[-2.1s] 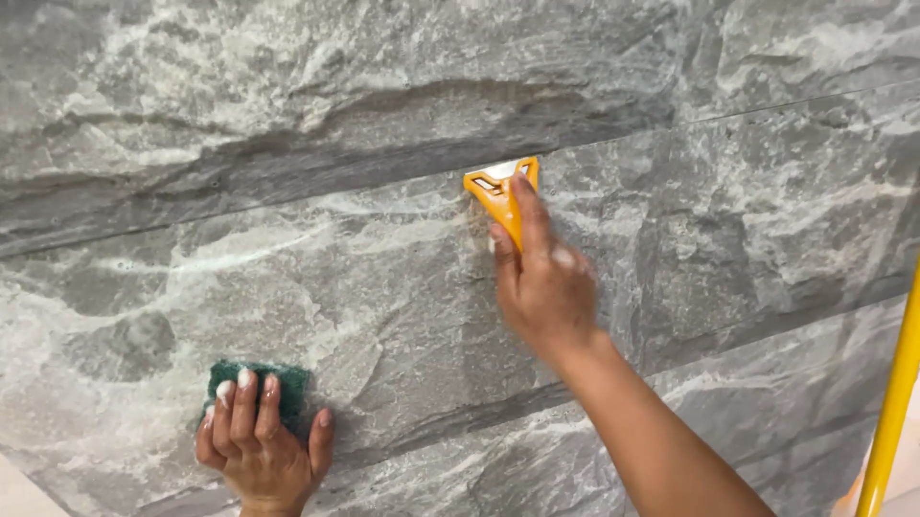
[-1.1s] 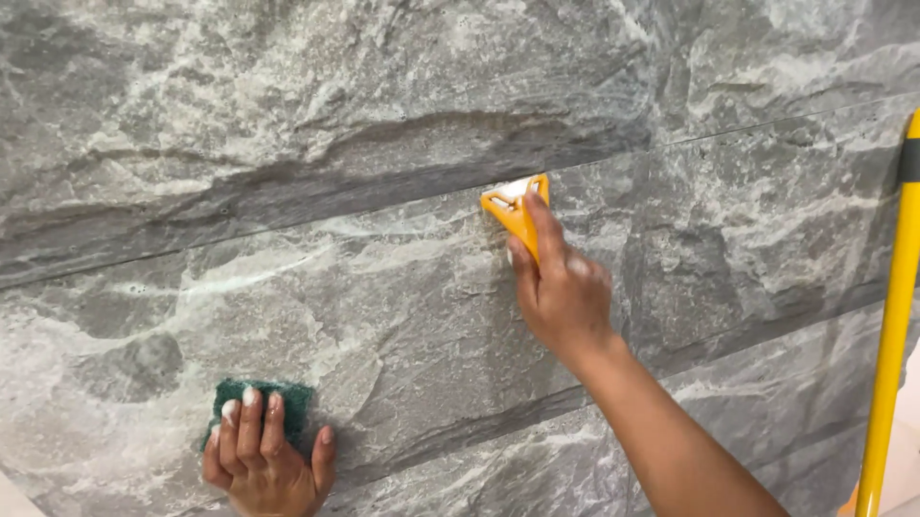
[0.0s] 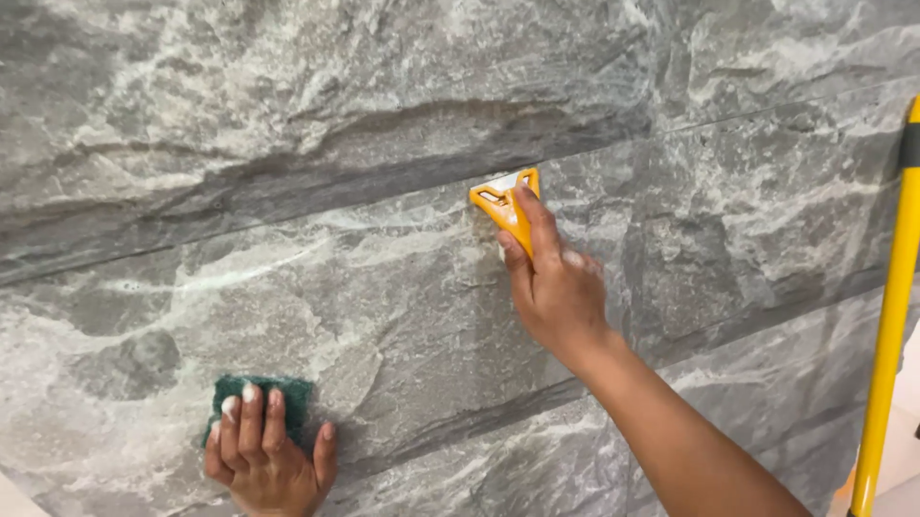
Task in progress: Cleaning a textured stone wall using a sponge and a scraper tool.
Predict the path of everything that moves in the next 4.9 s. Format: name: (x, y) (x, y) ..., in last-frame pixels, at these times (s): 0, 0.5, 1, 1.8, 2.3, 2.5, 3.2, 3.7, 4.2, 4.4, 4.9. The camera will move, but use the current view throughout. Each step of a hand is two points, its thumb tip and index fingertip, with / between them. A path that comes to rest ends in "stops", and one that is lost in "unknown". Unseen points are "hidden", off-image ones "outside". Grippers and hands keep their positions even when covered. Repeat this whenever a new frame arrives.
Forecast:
green scouring sponge: (260, 411) (260, 408) (262, 410) (326, 361) (428, 180) (427, 177) (419, 187) (414, 185) (411, 185) (411, 190) (418, 201)
yellow scraper: (512, 211) (478, 218) (499, 212) (526, 221) (583, 207) (570, 222) (553, 216) (536, 211) stops
left hand: (329, 425)/(275, 396) (329, 423)/(278, 394) (328, 429)/(276, 399) (399, 389)/(343, 334) (495, 228)/(460, 157) (490, 226)/(459, 160) (486, 237)/(454, 171) (483, 237)/(449, 172) (481, 239)/(446, 175) stops
right hand: (508, 244)/(528, 193) (474, 253)/(493, 201) (493, 250)/(512, 202) (517, 249)/(545, 200) (560, 241)/(568, 184) (553, 239)/(552, 186) (531, 231)/(537, 183) (514, 224)/(517, 174) (517, 230)/(524, 181) (515, 231)/(523, 180) (511, 225)/(520, 171)

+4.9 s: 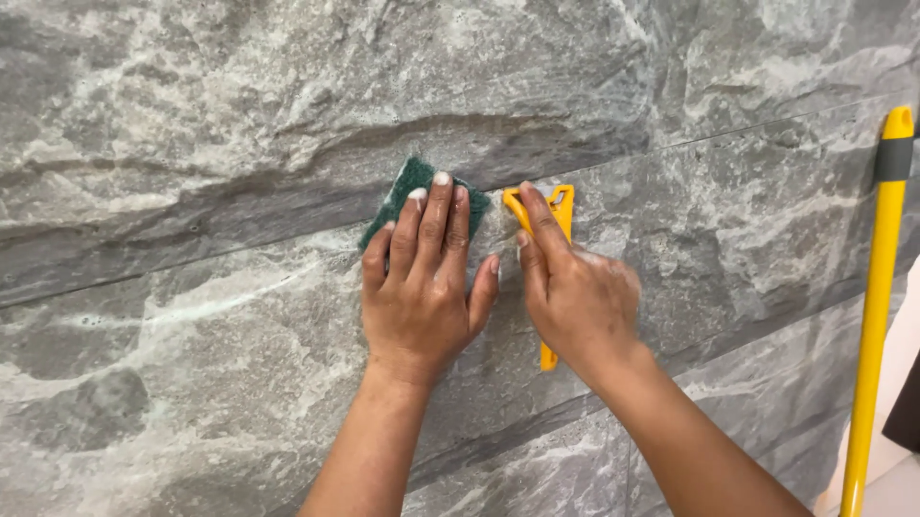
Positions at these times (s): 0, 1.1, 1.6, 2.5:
green scouring sponge: (424, 215) (420, 252) (416, 254) (416, 260)
yellow scraper: (545, 230) (526, 227) (534, 226) (559, 225)
left hand: (493, 256)/(458, 193) (476, 296)/(443, 234) stops
right hand: (521, 239)/(528, 184) (502, 243)/(503, 187) (508, 236)/(510, 185) (531, 237)/(536, 186)

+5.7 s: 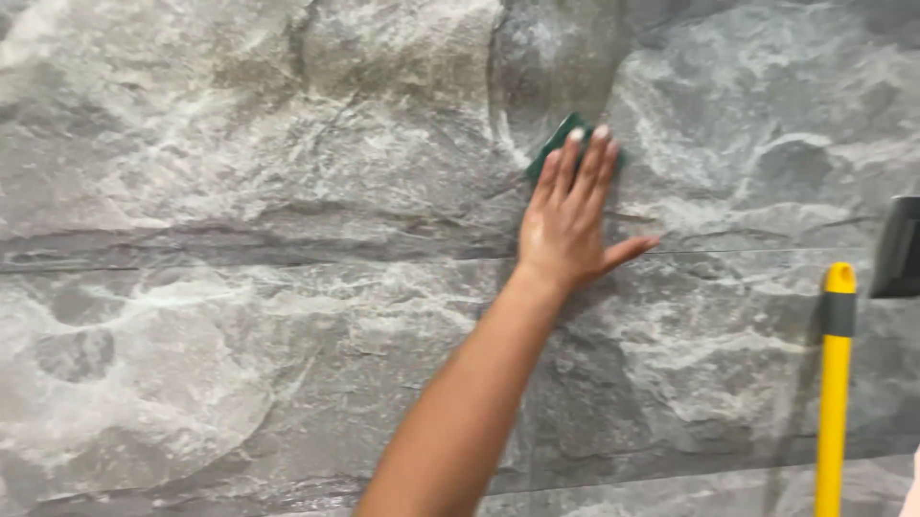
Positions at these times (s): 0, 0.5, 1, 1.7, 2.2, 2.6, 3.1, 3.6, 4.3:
green scouring sponge: (575, 159) (529, 237) (286, 236) (289, 261) stops
yellow scraper: hidden hidden hidden (582, 163) (576, 158) (573, 152) (564, 153) (551, 130) (552, 149)
left hand: (638, 239)/(600, 140) (602, 307)/(555, 210) (362, 283)/(291, 213) (362, 314)/(299, 248) stops

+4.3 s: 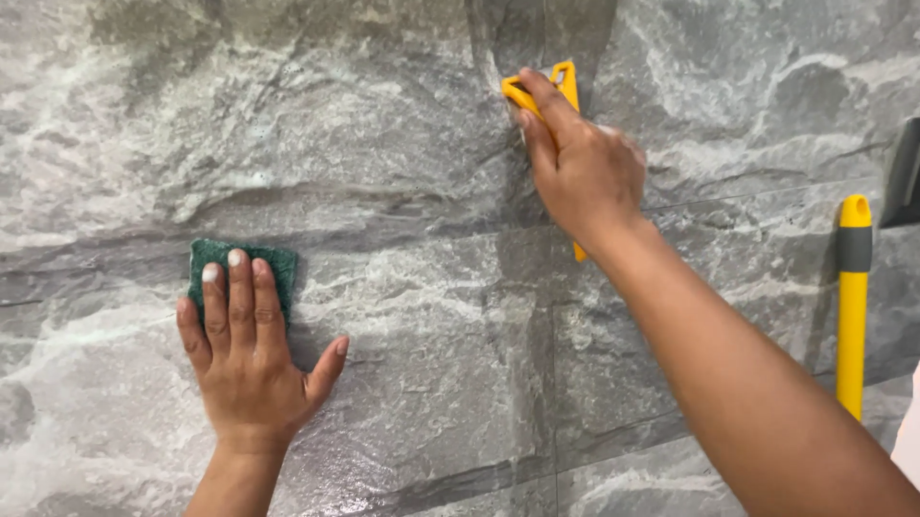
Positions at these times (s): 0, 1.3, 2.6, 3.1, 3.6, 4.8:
yellow scraper: (551, 108) (555, 119) (543, 326) (539, 362) (520, 346) (509, 377)
right hand: (524, 123)/(526, 83) (523, 121)/(528, 83) (521, 338)/(516, 301) (517, 373)/(521, 335) (501, 377)/(503, 339) (485, 395)/(493, 354)

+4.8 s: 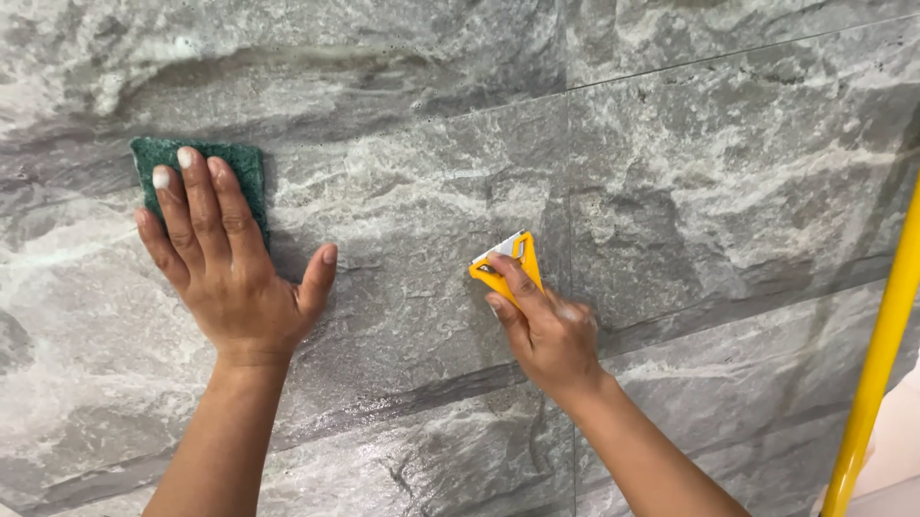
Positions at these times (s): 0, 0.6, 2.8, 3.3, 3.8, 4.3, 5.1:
green scouring sponge: (201, 191) (204, 191) (485, 254) (474, 259) (440, 249) (430, 247) (430, 247)
yellow scraper: (515, 273) (511, 287) hidden hidden (675, 439) (550, 237) (546, 241)
left hand: (325, 238)/(215, 164) (325, 238)/(217, 164) (546, 306)/(503, 224) (526, 306)/(486, 223) (494, 289)/(458, 225) (481, 287)/(447, 225) (483, 286)/(450, 225)
right hand: (489, 293)/(496, 249) (493, 312)/(493, 268) unknown

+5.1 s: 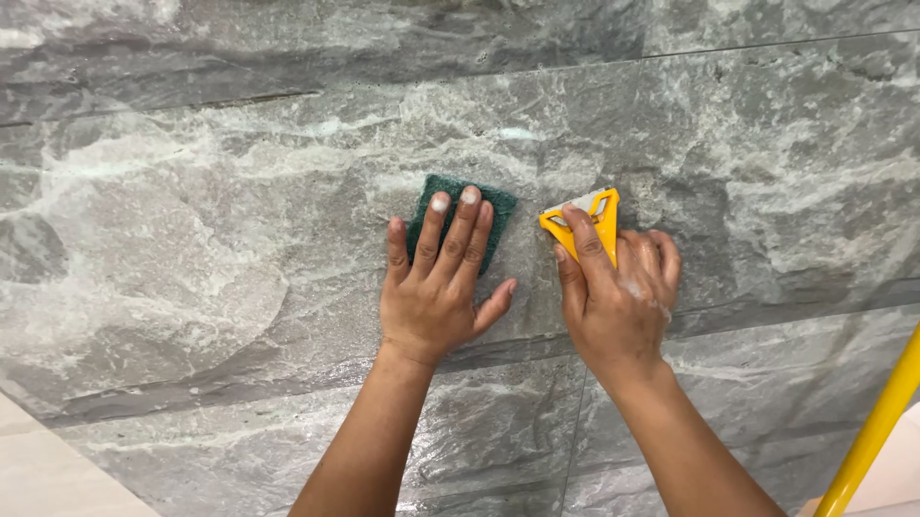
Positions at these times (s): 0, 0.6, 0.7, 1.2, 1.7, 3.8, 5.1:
green scouring sponge: (460, 224) (462, 224) (463, 223) (462, 227) (460, 228) (287, 157) (223, 176)
yellow scraper: (588, 233) (584, 231) (588, 234) (590, 235) (588, 239) hidden (459, 165)
left hand: (510, 272)/(485, 204) (514, 275)/(485, 204) (514, 275)/(485, 204) (514, 277)/(485, 205) (514, 277)/(485, 206) (366, 208)/(303, 122) (284, 242)/(221, 155)

